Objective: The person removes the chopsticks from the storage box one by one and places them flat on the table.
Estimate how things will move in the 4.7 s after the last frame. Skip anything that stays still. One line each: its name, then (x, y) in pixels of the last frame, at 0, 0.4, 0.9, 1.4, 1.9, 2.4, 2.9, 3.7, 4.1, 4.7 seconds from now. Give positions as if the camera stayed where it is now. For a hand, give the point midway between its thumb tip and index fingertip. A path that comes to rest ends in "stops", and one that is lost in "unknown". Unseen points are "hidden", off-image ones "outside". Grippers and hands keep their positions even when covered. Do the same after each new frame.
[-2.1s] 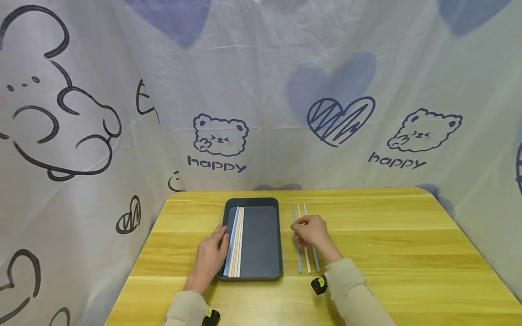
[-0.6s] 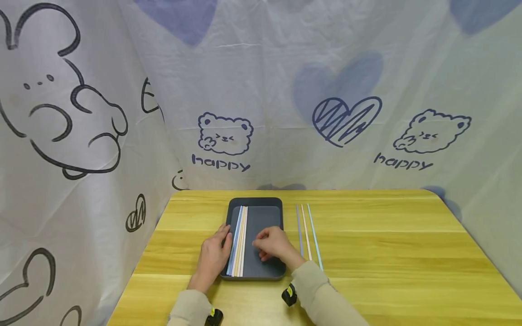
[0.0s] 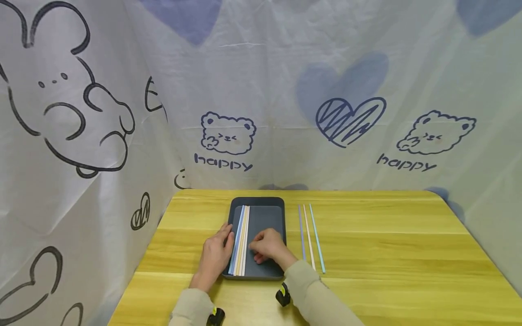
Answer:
pale pink chopstick: (246, 239) (246, 239) (246, 240) (248, 239) (249, 239) (253, 239) (256, 236) (268, 224) (284, 221) (301, 224)
right hand: (250, 242) (247, 242) (245, 244) (247, 244) (247, 246) (249, 245) (253, 240) (265, 228) (280, 225) (296, 228)

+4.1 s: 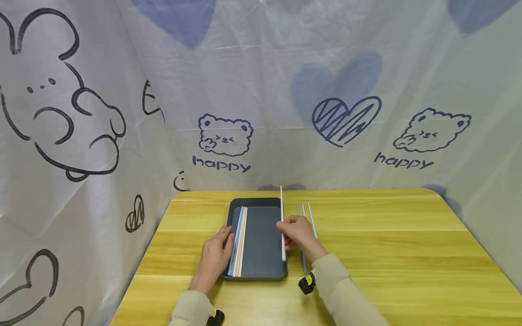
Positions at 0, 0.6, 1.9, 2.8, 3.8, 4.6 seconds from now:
pale pink chopstick: (282, 221) (300, 224) (319, 231) (323, 234) stops
right hand: (278, 225) (295, 228) (314, 234) (319, 236) (305, 229) (272, 225)

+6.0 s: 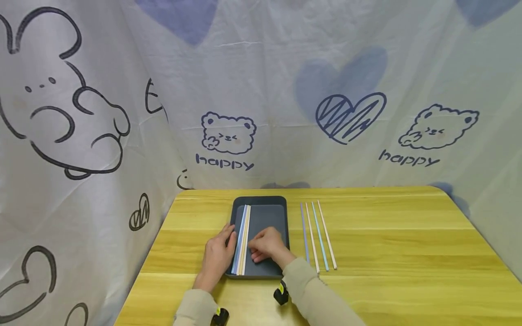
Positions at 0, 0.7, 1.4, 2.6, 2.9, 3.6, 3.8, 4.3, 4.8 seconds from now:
pale pink chopstick: (247, 238) (247, 239) (248, 239) (253, 236) (255, 230) (265, 226) (270, 221) (285, 217) (297, 217)
right hand: (249, 240) (246, 244) (247, 244) (250, 241) (253, 236) (262, 228) (267, 224) (282, 221) (295, 220)

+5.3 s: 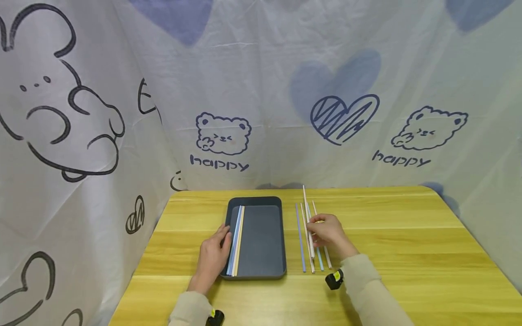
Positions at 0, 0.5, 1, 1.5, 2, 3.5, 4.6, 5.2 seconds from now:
pale pink chopstick: (308, 220) (323, 223) (329, 230) stops
right hand: (305, 223) (318, 226) (325, 231) (325, 233) (325, 234) (308, 226) (253, 233) (243, 241)

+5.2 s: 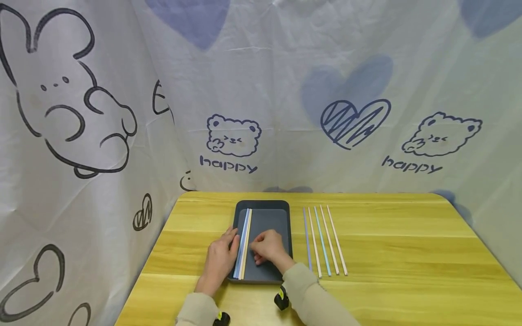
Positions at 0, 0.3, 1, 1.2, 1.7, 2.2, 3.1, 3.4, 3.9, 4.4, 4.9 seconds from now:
yellow chopstick: (247, 243) (247, 243) (247, 243) (248, 243) (249, 243) (251, 242) (257, 241) (259, 238) (264, 235) (276, 225) (294, 221)
right hand: (250, 243) (247, 245) (246, 248) (246, 248) (246, 248) (248, 249) (253, 245) (257, 241) (262, 236) (273, 229) (291, 225)

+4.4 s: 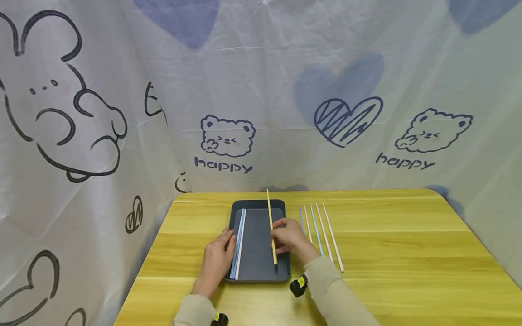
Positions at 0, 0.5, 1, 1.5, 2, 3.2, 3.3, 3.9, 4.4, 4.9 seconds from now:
yellow chopstick: (272, 225) (290, 220) (306, 219) (319, 222) (328, 226) (337, 230) (338, 231) (341, 234) stops
right hand: (269, 228) (287, 224) (302, 223) (315, 224) (324, 229) (334, 233) (335, 233) (337, 236) stops

